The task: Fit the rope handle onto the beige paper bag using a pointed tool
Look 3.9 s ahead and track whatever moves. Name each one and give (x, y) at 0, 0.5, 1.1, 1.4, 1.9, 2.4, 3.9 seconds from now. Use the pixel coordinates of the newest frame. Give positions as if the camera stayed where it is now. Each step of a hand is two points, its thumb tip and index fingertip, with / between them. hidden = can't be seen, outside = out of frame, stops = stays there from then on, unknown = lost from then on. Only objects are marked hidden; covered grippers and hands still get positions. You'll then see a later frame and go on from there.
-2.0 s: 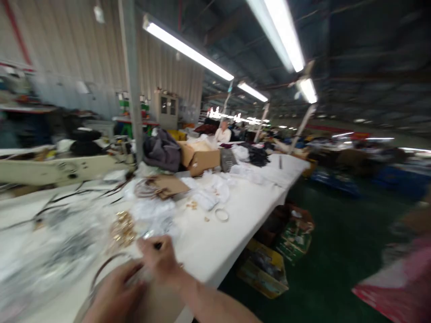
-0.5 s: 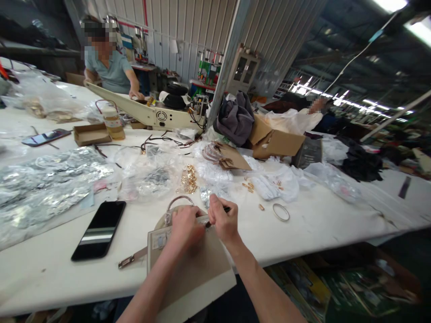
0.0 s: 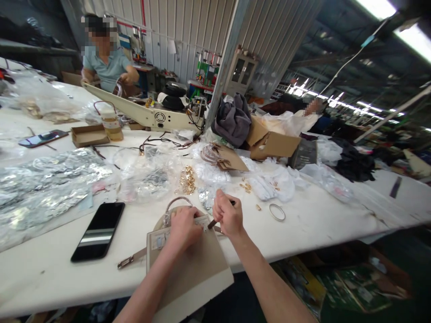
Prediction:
beige bag panel with rope handle: (192, 263) (193, 263) (193, 262) (193, 264) (193, 260) (191, 268) (187, 223)
black pointed tool: (220, 216) (211, 216) (214, 216) (213, 221) (210, 206) (207, 217) (220, 211)
left hand: (198, 223)/(201, 220) (197, 224)/(200, 219) (198, 224)/(201, 220) (198, 223)/(201, 220) (198, 223)/(201, 218) (197, 224)/(202, 219) (182, 235)/(184, 220)
right hand: (217, 189)/(223, 210) (204, 188)/(215, 206) (214, 185)/(220, 205) (211, 193)/(213, 215) (205, 173)/(214, 191) (200, 184)/(208, 204) (204, 201)/(211, 216)

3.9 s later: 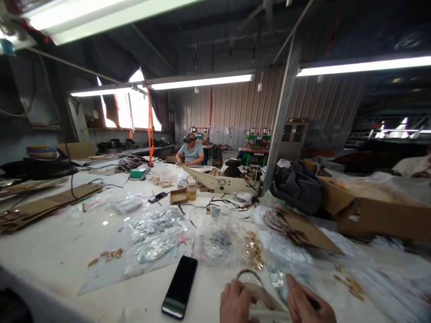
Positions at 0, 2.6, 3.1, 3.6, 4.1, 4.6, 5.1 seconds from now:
beige bag panel with rope handle: (264, 310) outside outside outside outside outside outside
black pointed tool: (311, 301) hidden (237, 307) (234, 300) (231, 312) (242, 312) (236, 320)
left hand: outside/(259, 303) (231, 316)/(232, 316) (227, 322)/(229, 321) stops

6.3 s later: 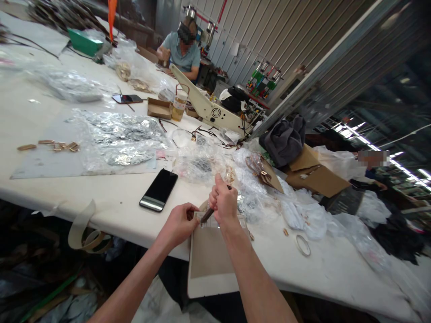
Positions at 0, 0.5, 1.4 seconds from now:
beige bag panel with rope handle: (212, 257) (216, 257) (226, 251)
black pointed tool: (211, 210) (220, 223) (276, 225)
left hand: (199, 221)/(201, 215) (200, 220)/(199, 212) (211, 222)/(203, 218)
right hand: (218, 172)/(221, 194) (234, 198)/(227, 221) (268, 217)/(270, 229)

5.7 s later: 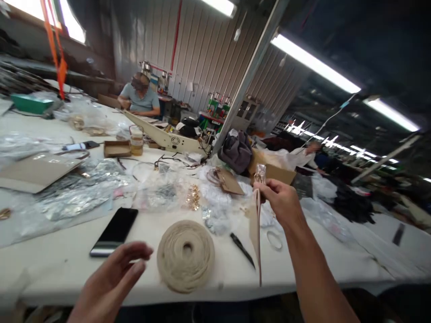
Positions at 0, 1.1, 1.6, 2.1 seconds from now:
brown bag panel with rope handle: (257, 224) (188, 274) stops
right hand: (251, 183)/(251, 189) (208, 213)/(204, 207) (197, 200)/(196, 198) (198, 202)/(196, 202)

